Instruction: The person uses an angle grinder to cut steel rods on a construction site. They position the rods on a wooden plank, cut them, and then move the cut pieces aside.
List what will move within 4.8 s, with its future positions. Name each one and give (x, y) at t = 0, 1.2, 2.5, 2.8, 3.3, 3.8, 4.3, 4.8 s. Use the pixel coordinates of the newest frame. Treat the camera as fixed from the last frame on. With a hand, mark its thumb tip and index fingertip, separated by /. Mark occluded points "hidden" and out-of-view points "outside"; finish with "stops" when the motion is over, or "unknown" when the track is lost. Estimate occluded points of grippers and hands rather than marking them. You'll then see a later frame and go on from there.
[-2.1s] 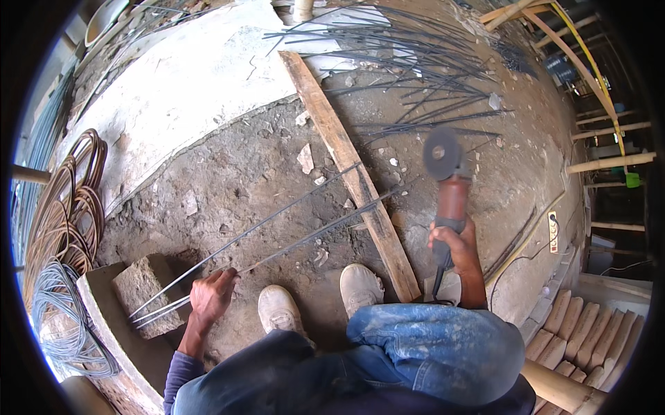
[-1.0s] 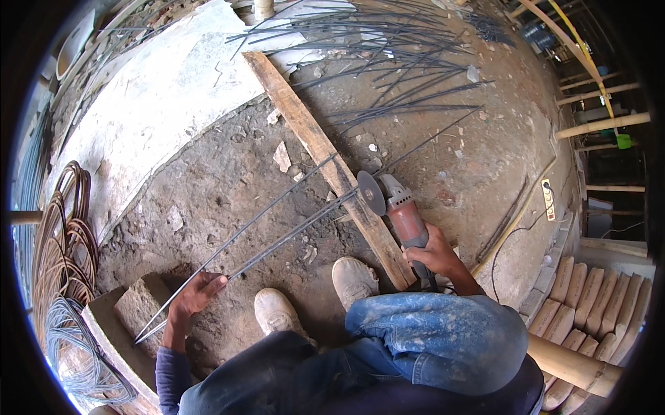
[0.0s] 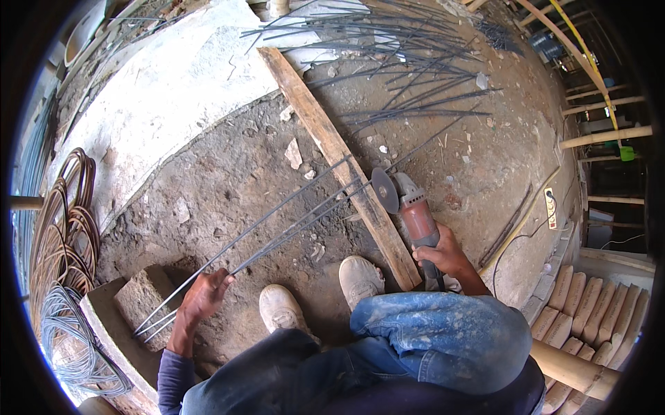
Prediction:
right hand: (416, 250)/(416, 233) (415, 241)/(413, 227) stops

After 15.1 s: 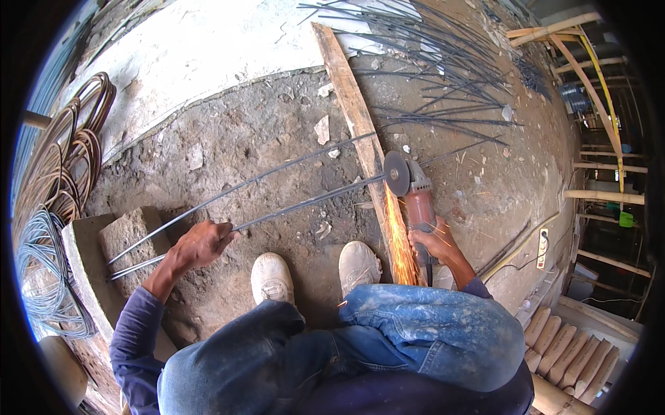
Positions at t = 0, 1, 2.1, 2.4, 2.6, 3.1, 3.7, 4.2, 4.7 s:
red angle grinder: (419, 205) (420, 209) (423, 208) (421, 210) (421, 208) (428, 208) (436, 209) (503, 201) (508, 227)
bunch of thin steel rods: (306, 203) (305, 203) (304, 203) (305, 202) (305, 202) (304, 203) (303, 201) (310, 196) (315, 190)
left hand: (236, 237)/(223, 238) (236, 237)/(223, 237) (236, 237)/(223, 237) (235, 237)/(222, 237) (236, 237)/(222, 237) (235, 237)/(222, 237) (235, 236)/(222, 235) (229, 235)/(216, 238) (223, 234)/(213, 236)
right hand: (412, 234)/(415, 229) (412, 237)/(415, 228) (413, 236)/(416, 228) (413, 238)/(416, 231) (413, 236)/(416, 230) (412, 234)/(415, 229) (409, 235)/(412, 227) (440, 223)/(474, 195) (467, 233)/(481, 228)

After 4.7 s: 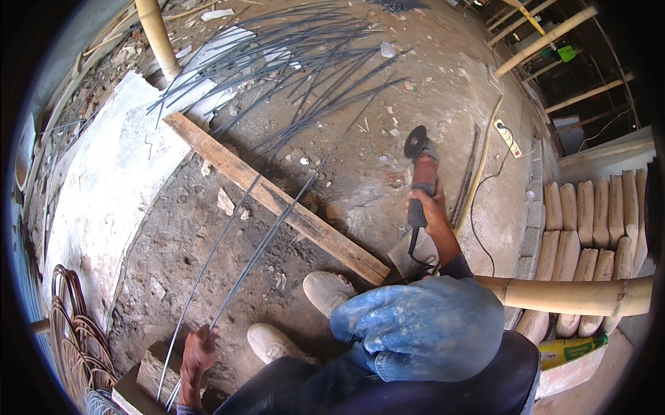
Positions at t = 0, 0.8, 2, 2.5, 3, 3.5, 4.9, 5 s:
red angle grinder: (423, 174) (449, 175) (444, 179) (443, 181) (446, 159) stops
bunch of thin steel rods: (260, 249) (261, 254) (258, 261) (256, 262) (251, 260) (225, 260) (199, 265) (201, 265)
left hand: (215, 331)/(211, 337) (214, 334)/(211, 339) (218, 333)/(210, 337) (219, 331)/(209, 335) (210, 330)/(204, 332) (193, 349)/(192, 354) (173, 389)/(170, 395) (173, 388)/(171, 395)
right hand: (412, 191)/(425, 174) (450, 182)/(438, 181) (432, 192)/(438, 195) (432, 190)/(450, 193) (335, 168)/(337, 142) (324, 142)/(333, 127) (294, 105)/(307, 84) (292, 108)/(308, 88)

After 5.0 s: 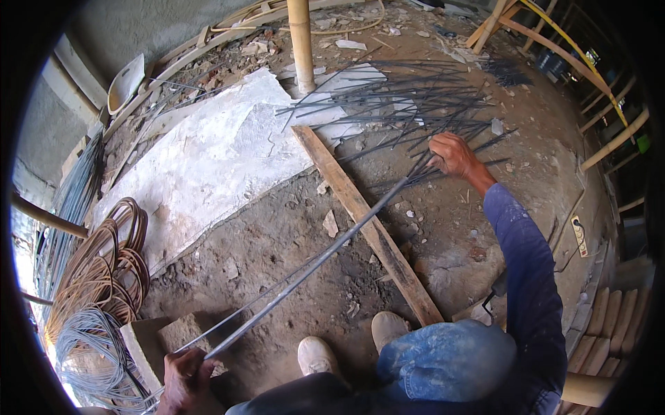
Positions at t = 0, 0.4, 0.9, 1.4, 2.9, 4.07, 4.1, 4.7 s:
bunch of thin steel rods: (309, 270) (255, 251) (258, 276) (311, 303) (315, 302) (345, 311) (344, 309) (329, 293)
left hand: (212, 358)/(203, 361) (221, 366)/(216, 382) (241, 380)/(243, 394) (259, 381)/(245, 387) (262, 380)/(251, 386) (288, 376)/(287, 375) (287, 375)/(286, 374) (284, 359)/(278, 355)
right hand: (420, 166)/(436, 152) (408, 167)/(426, 157) (395, 178)/(412, 166) (394, 189)/(405, 174) (396, 191)/(408, 177) (421, 208)/(416, 196) (421, 204)/(414, 189) (544, 271)/(546, 274)

